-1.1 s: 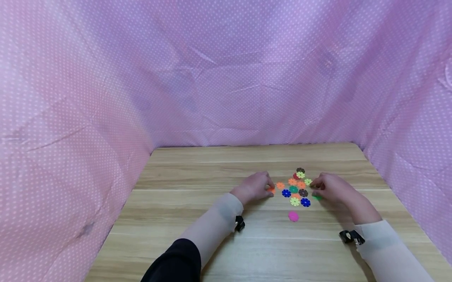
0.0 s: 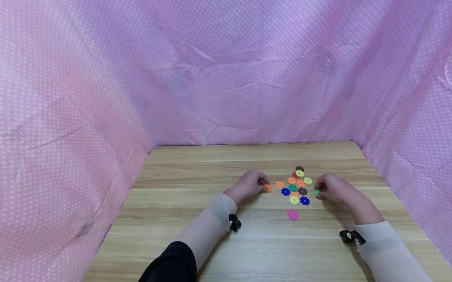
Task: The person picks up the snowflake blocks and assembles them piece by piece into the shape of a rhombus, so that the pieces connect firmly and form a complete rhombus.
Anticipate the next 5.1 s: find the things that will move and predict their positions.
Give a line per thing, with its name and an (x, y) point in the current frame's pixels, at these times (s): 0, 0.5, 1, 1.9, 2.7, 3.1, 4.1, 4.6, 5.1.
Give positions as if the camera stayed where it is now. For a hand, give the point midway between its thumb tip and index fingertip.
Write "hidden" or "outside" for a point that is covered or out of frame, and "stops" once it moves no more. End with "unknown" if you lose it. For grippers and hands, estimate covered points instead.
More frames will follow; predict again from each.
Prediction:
orange snowflake block: (268, 188) (261, 178) stops
light green snowflake block: (318, 192) (298, 179) (270, 173) (266, 176) stops
orange snowflake block: (279, 184) (279, 184) (279, 184) hidden (279, 185) (278, 183) (271, 176) stops
left hand: (268, 189) (259, 181) stops
right hand: (316, 196) (300, 180) (272, 173) (268, 176) (275, 178) (278, 184) (273, 177) stops

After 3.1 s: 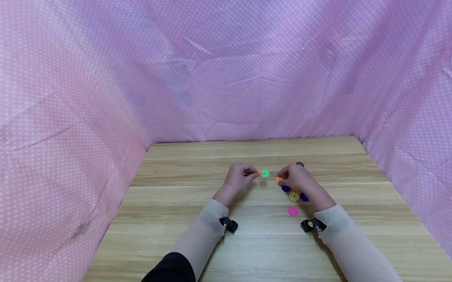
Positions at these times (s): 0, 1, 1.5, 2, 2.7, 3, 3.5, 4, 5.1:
orange snowflake block: (278, 179) (271, 173) stops
blue snowflake block: (285, 188) (285, 188) (285, 188) (285, 188) (285, 188) (285, 188) (285, 187) (285, 187) (277, 170)
right hand: (278, 181) (273, 174) (270, 174) (271, 176) (274, 178) (280, 184) (283, 189) (285, 191) (278, 169)

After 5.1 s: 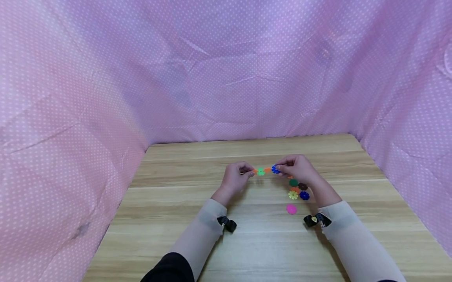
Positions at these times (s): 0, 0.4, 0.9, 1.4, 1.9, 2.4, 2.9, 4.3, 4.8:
orange snowflake block: (255, 172) (255, 172) (256, 173) (258, 172) (253, 190) (255, 197) stops
light green snowflake block: (261, 172) (261, 171) (262, 172) (263, 171) (258, 185) (258, 190) (254, 187) stops
orange snowflake block: (268, 171) (268, 170) (267, 170) (268, 169) (263, 180) (261, 183) (257, 181) stops
blue snowflake block: (275, 169) (275, 169) (274, 169) (274, 167) (267, 176) (265, 178) (261, 176) stops
yellow snowflake block: (308, 174) (308, 174) (308, 174) (308, 174) (308, 174) (308, 174) hidden (278, 167) (270, 171)
right hand: (276, 168) (276, 168) (274, 167) (275, 165) (269, 175) (267, 175) (298, 169) (280, 168) (272, 172)

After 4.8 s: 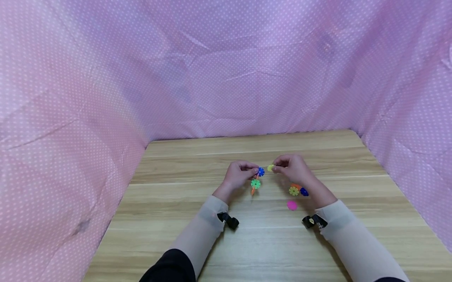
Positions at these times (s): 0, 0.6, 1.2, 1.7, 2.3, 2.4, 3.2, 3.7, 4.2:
yellow snowflake block: (301, 163) (301, 163) (301, 163) (299, 164) (298, 164) (298, 165) (298, 167) (288, 165) (277, 167)
right hand: (272, 169) (268, 171) (266, 173) (290, 163) (300, 167) (300, 167) (298, 169) (289, 164) (278, 167)

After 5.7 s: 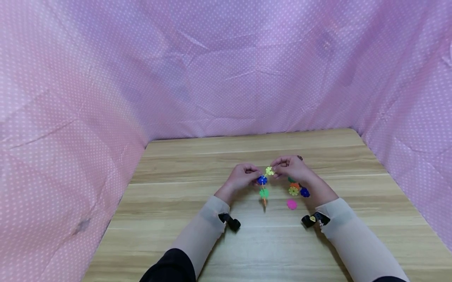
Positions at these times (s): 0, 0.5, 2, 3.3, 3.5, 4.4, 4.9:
orange snowflake block: (265, 203) (269, 209) (265, 204) (265, 206) (265, 208) (262, 211) (260, 211)
light green snowflake block: (264, 193) (266, 199) (262, 195) (262, 198) (262, 199) (261, 203) (259, 202)
orange snowflake block: (263, 186) (264, 192) (259, 189) (259, 192) stops
blue snowflake block: (262, 180) (261, 184) (257, 183) (257, 185) stops
orange snowflake block: hidden hidden (289, 171) (282, 169) (277, 169) (270, 172) (268, 171)
right hand: (272, 169) (268, 172) (288, 173) (282, 169) (277, 168) (270, 173) (268, 173)

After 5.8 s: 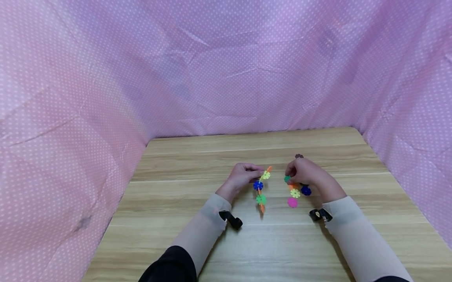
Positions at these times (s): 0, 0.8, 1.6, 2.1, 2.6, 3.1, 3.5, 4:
orange snowflake block: (262, 209) (262, 209) (260, 211) (259, 212) (259, 213) (255, 212) (252, 211) (251, 210)
dark green snowflake block: (287, 179) (283, 173) (277, 168) (278, 170) (276, 172) stops
right hand: (287, 181) (283, 171) (278, 166) (278, 168) (275, 169) stops

